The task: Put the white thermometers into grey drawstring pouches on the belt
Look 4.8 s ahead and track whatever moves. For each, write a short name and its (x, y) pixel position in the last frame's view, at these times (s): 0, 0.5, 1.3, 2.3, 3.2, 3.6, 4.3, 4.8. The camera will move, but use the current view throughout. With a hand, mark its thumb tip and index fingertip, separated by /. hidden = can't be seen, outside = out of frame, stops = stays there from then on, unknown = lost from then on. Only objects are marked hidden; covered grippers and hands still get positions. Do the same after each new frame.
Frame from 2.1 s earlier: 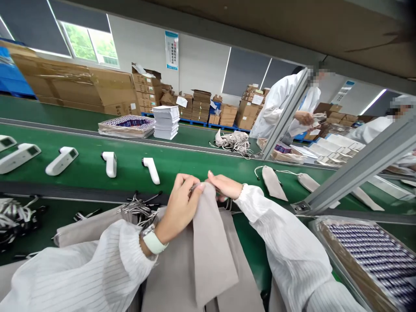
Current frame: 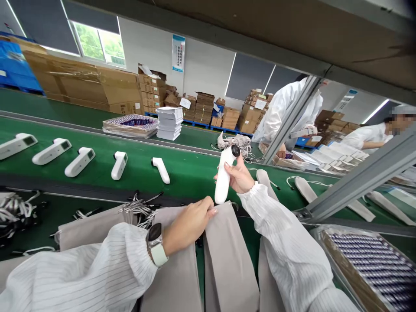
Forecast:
white thermometer: (161, 170) (161, 170) (161, 170) (215, 165) hidden hidden hidden hidden
white thermometer: (120, 165) (120, 165) (120, 165) (120, 165) (120, 165) (120, 165) (211, 179) (223, 180)
grey drawstring pouch: (231, 256) (209, 240) (231, 182) hidden (265, 192) stops
grey drawstring pouch: hidden (235, 277) (235, 277) (209, 242) (200, 228) (199, 191) (292, 189) (292, 189)
grey drawstring pouch: hidden hidden hidden hidden (219, 257) (219, 257) (219, 257) (215, 265)
left hand: (215, 208)/(210, 217) (202, 183)/(201, 187) (220, 221)/(219, 220) (208, 187)/(203, 195) (204, 168)/(210, 180) (225, 213)/(229, 224) (208, 219)/(208, 214) (206, 220)/(208, 223)
right hand: (223, 165)/(229, 150) (215, 174)/(217, 190) (229, 177)/(237, 169) (216, 154)/(224, 143) (211, 207)/(198, 190) (208, 199)/(208, 187) (213, 179)/(216, 168) (224, 175)/(234, 156)

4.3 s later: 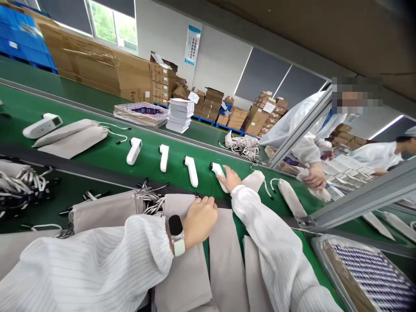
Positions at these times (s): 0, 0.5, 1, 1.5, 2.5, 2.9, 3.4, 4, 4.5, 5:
white thermometer: (220, 176) (237, 178) (237, 188) hidden hidden hidden hidden hidden hidden hidden
white thermometer: (192, 171) (192, 171) (192, 171) (192, 171) (192, 171) (251, 174) (220, 179) hidden hidden hidden
white thermometer: (164, 157) (164, 157) (164, 157) (164, 157) (164, 157) (164, 157) (164, 157) (164, 157) (164, 157) (259, 173)
grey drawstring pouch: (226, 260) (232, 261) (242, 258) (256, 238) hidden hidden (308, 199) stops
grey drawstring pouch: hidden hidden hidden (210, 250) (210, 250) (210, 250) (217, 255) (251, 247) (283, 175) (327, 198)
left hand: (215, 215)/(215, 209) (214, 216)/(215, 218) (225, 203)/(223, 208) (223, 195)/(205, 207) (213, 214)/(220, 204) (203, 214)/(212, 208) (215, 207)/(204, 213) (210, 194)/(194, 213) (203, 203)/(199, 201) (199, 201)/(198, 204)
right hand: (220, 176)/(224, 166) (236, 173)/(245, 156) (234, 182)/(230, 182) (256, 177)/(251, 180) (245, 171)/(248, 166) (247, 167)/(254, 159) (230, 167)/(230, 161) (238, 174)/(225, 177) (273, 172)/(285, 162) (255, 177)/(259, 167)

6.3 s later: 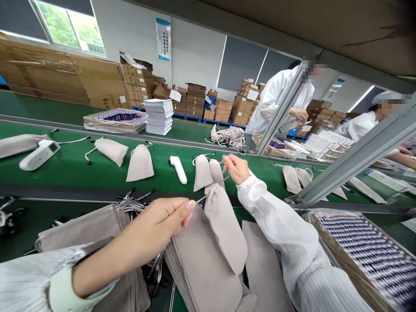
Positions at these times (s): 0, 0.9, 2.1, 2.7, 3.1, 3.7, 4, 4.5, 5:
white thermometer: (178, 169) (178, 169) (178, 169) (223, 168) (237, 168) (216, 185) (224, 178) (210, 186) hidden
grey drawstring pouch: (226, 225) (279, 181) (279, 181) (279, 181) (279, 181) (279, 181) (279, 181) (279, 181) hidden
grey drawstring pouch: (198, 264) (198, 264) (187, 256) (214, 175) (207, 177) stops
grey drawstring pouch: hidden hidden hidden (192, 269) (192, 269) (184, 269) (187, 266) (184, 271) (206, 259)
left hand: (192, 200)/(179, 224) (180, 219)/(180, 220) (186, 203)/(179, 206) (190, 213)/(193, 203) (187, 223)/(182, 226) (176, 229)/(166, 231) (189, 221)/(184, 227) (198, 218)/(193, 229) (183, 227)/(187, 229)
right hand: (224, 160)/(218, 168) (260, 167)/(260, 160) (206, 173)/(199, 175) (213, 167)/(216, 153) (237, 171)/(239, 160) (218, 189)/(222, 177) (239, 168)/(250, 151) (235, 168)/(226, 163) (220, 181)/(222, 184)

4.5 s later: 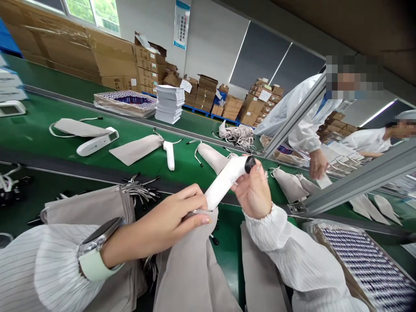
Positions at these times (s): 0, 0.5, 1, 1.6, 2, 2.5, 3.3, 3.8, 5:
white thermometer: (170, 154) (170, 154) (170, 154) (170, 154) (207, 160) (251, 200) hidden hidden hidden
white thermometer: (98, 141) (98, 141) (98, 141) (98, 141) (98, 141) (98, 141) (98, 141) (98, 141) (231, 171)
grey drawstring pouch: (190, 264) (209, 255) (234, 219) (258, 212) (275, 207) (298, 200) stops
grey drawstring pouch: hidden hidden (188, 274) (197, 264) (193, 258) (194, 271) (173, 262) (213, 225) (263, 186)
left hand: (208, 214)/(201, 224) (192, 221)/(194, 222) (203, 210)/(209, 200) (199, 219)/(188, 231) (191, 220)/(192, 218) (196, 231)/(187, 241) (196, 202)/(190, 208) (215, 264)/(226, 256) (189, 212)/(195, 212)
right hand: (250, 168)/(240, 161) (229, 179)/(230, 182) (233, 192)/(233, 179) (208, 160)/(210, 154) (207, 153)/(210, 146) (235, 197)/(243, 187) (214, 192)/(204, 207) (212, 218)/(208, 190) (232, 164)/(235, 151)

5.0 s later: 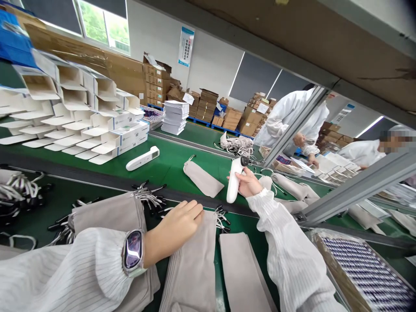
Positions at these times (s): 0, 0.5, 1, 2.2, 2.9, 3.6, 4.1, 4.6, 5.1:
white thermometer: (234, 179) (226, 186) (226, 185) hidden hidden hidden hidden hidden hidden
white thermometer: (142, 159) (142, 159) (142, 159) (142, 159) (142, 159) (221, 182) (223, 183) (218, 184) hidden
grey drawstring pouch: (194, 264) (194, 264) (196, 262) (223, 255) (225, 181) (241, 182) (266, 184) stops
grey drawstring pouch: hidden hidden hidden hidden (193, 263) (193, 263) (193, 263) (197, 255) (193, 251)
left hand: (195, 217)/(201, 218) (187, 215)/(192, 217) (203, 221)/(198, 222) (204, 207)/(203, 228) (199, 221)/(198, 223) (195, 214)/(194, 220) (196, 216)/(190, 217) (203, 212)/(196, 218) (197, 198)/(193, 200)
right hand: (235, 173)/(237, 161) (224, 189)/(230, 178) (236, 174)/(243, 166) (235, 182)/(218, 181) (230, 174)/(232, 167) (228, 176)/(232, 163) (224, 179)/(231, 162) (219, 180)/(223, 169) (217, 186)/(208, 192)

